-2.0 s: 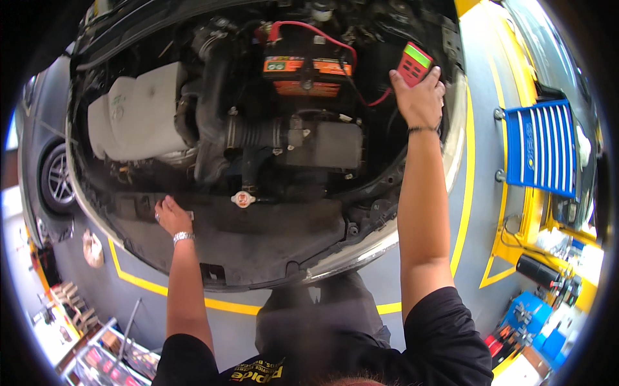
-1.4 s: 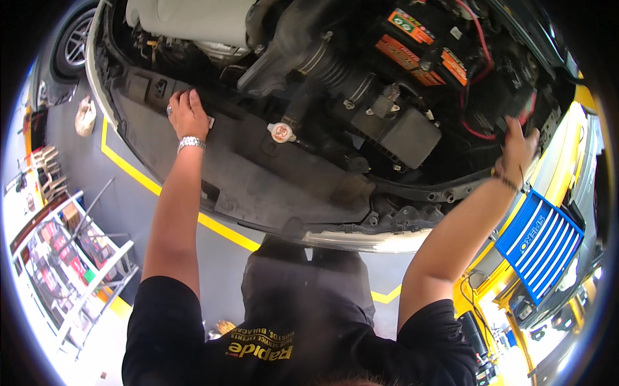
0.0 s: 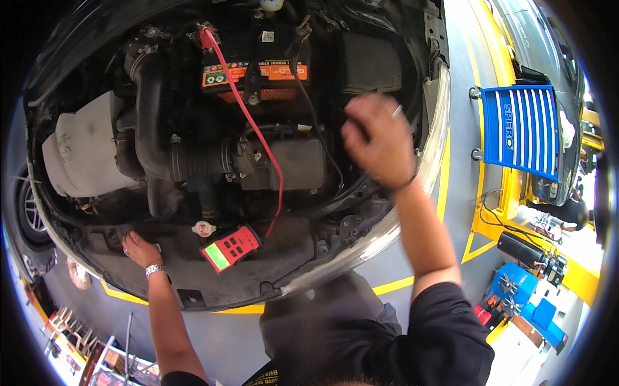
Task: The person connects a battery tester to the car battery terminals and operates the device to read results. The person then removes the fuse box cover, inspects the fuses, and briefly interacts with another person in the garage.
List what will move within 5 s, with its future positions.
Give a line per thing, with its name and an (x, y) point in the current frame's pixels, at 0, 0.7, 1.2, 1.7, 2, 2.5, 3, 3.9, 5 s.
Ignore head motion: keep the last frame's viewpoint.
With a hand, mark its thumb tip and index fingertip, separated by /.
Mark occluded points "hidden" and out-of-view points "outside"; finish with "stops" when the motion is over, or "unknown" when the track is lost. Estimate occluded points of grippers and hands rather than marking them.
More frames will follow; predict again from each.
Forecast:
left hand: (132, 232)/(129, 231) (131, 234)/(129, 231) (133, 234)/(131, 231) (143, 226)/(142, 226) (145, 225)/(144, 226) (133, 224)/(132, 225) (320, 224)/(308, 216) (376, 69)/(340, 39) (364, 109)/(337, 64)
right hand: (352, 129)/(353, 109) (378, 95)/(338, 40) (367, 93)/(339, 32) (353, 39)/(364, 28) (349, 38)/(354, 25) (392, 202)/(392, 198) (432, 25)/(430, 19) (408, 13)/(397, 2) (403, 4)/(403, 1)

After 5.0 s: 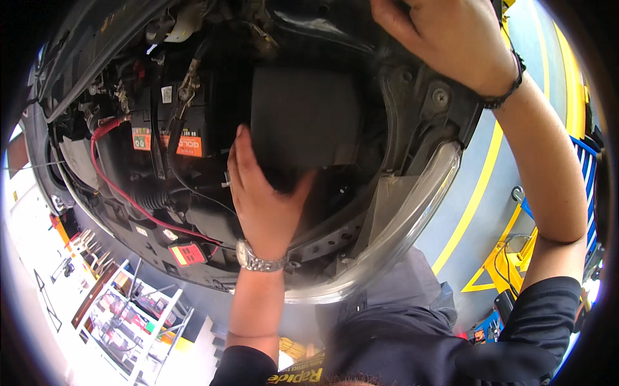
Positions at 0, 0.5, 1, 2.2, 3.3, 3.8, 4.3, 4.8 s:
black plastic fuse box cover: (304, 118) (304, 118) (311, 131) (320, 114) (311, 92) (303, 79) (298, 94) (301, 73)
left hand: (305, 171)/(246, 124) (292, 187)/(248, 153) (307, 171)/(306, 153) (312, 174)/(309, 157) (317, 178)/(314, 151) (315, 176)/(311, 155) (313, 177)/(307, 155) (312, 176)/(301, 151)

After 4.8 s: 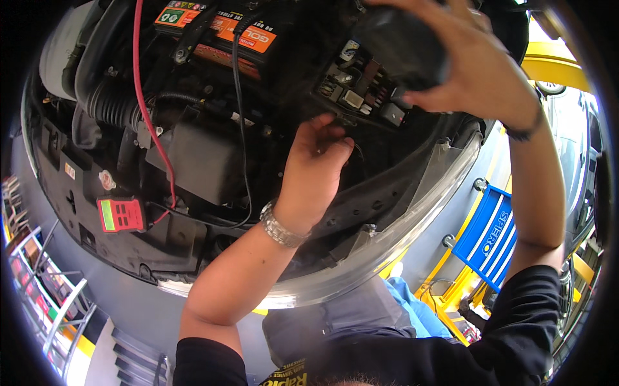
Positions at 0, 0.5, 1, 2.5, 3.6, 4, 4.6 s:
black plastic fuse box cover: (401, 46) (313, 60) (242, 58) (325, 100) (270, 84) (280, 85) (292, 80)
left hand: (346, 141)/(334, 117) (306, 196)/(130, 101) (210, 204)/(88, 132) (208, 140)/(203, 46) (162, 150)/(198, 83) (162, 152)/(218, 86) (178, 136)/(234, 77)
right hand: (405, 74)/outside (299, 230)/outside outside/(286, 4) outside outside (407, 7)/outside (427, 2)/outside

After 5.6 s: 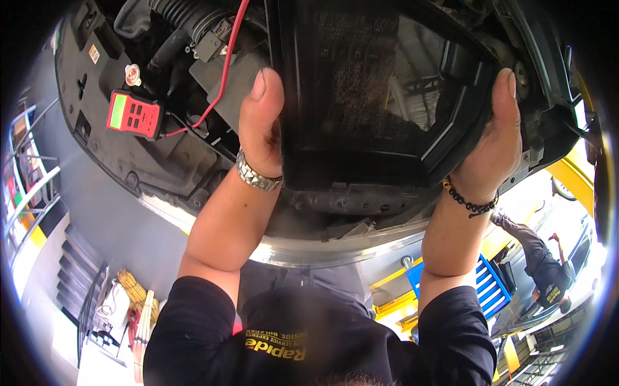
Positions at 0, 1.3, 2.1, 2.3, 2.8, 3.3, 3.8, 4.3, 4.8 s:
left hand: (217, 74)/(340, 29) (217, 81)/(291, 61) (234, 92)/(346, 50) (228, 92)/(349, 47) (214, 94)/(346, 48) (225, 94)/(347, 50) (231, 94)/(353, 50) (226, 92)/(353, 49) (228, 88)/(345, 53)
right hand: (509, 88)/(483, 63) (514, 88)/(477, 54) (500, 88)/(474, 59) (497, 86)/(474, 55) (503, 84)/(475, 57) (513, 88)/(470, 52) (504, 82)/(467, 54) (502, 87)/(476, 58) (496, 81)/(467, 52)

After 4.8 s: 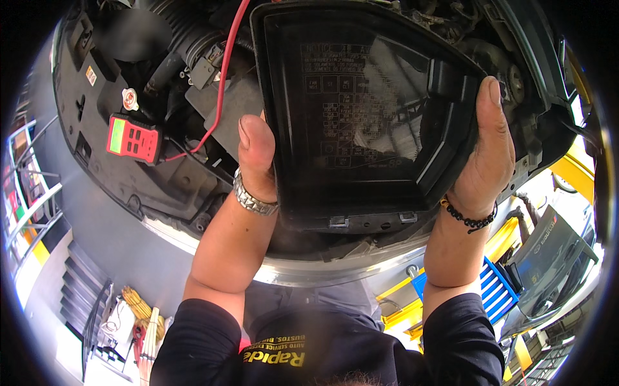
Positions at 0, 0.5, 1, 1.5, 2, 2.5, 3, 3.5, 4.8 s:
black plastic fuse box cover: (366, 113) (365, 113) (365, 115) (369, 113) (371, 115) (369, 117) (367, 120) (378, 128) (371, 116)
left hand: (222, 124)/(339, 73) (224, 121)/(345, 74) (199, 116)/(333, 71) (208, 107)/(323, 80) (214, 107)/(319, 65) (233, 105)/(327, 57) (197, 114)/(311, 72) (217, 99)/(322, 42) (229, 94)/(334, 44)
right hand: (492, 92)/(461, 64) (492, 94)/(463, 71) (493, 97)/(471, 67) (500, 80)/(451, 37) (501, 82)/(455, 47) (503, 86)/(458, 48) (504, 89)/(461, 47) (506, 96)/(481, 66) (500, 94)/(480, 60)

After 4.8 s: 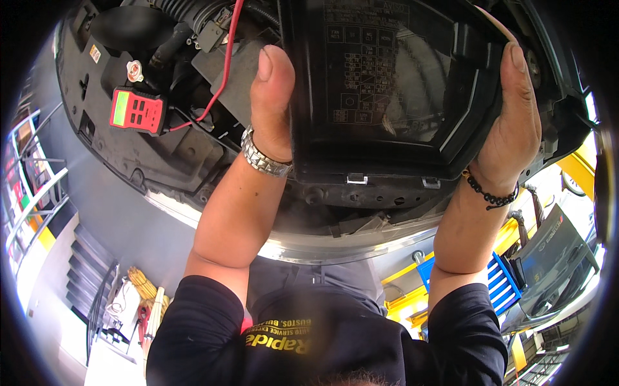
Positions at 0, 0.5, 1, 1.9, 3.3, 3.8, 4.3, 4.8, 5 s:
black plastic fuse box cover: (389, 79) (392, 75) (396, 53) (250, 95) (379, 27) outside (309, 10) outside outside
left hand: (238, 46)/(349, 7) (260, 33)/(366, 17) (236, 51)/(340, 5) (147, 101)/(210, 30) (262, 60)/outside (205, 47)/outside (195, 85)/(239, 33) (194, 114)/(251, 56) (193, 120)/(253, 64)
right hand: (519, 72)/(498, 37) (522, 64)/(489, 31) (518, 54)/(488, 29) (431, 188)/(437, 64) (500, 70)/(476, 35) (277, 282)/(266, 269) (286, 282)/(280, 275) (290, 276)/(284, 265) (305, 278)/(301, 260)

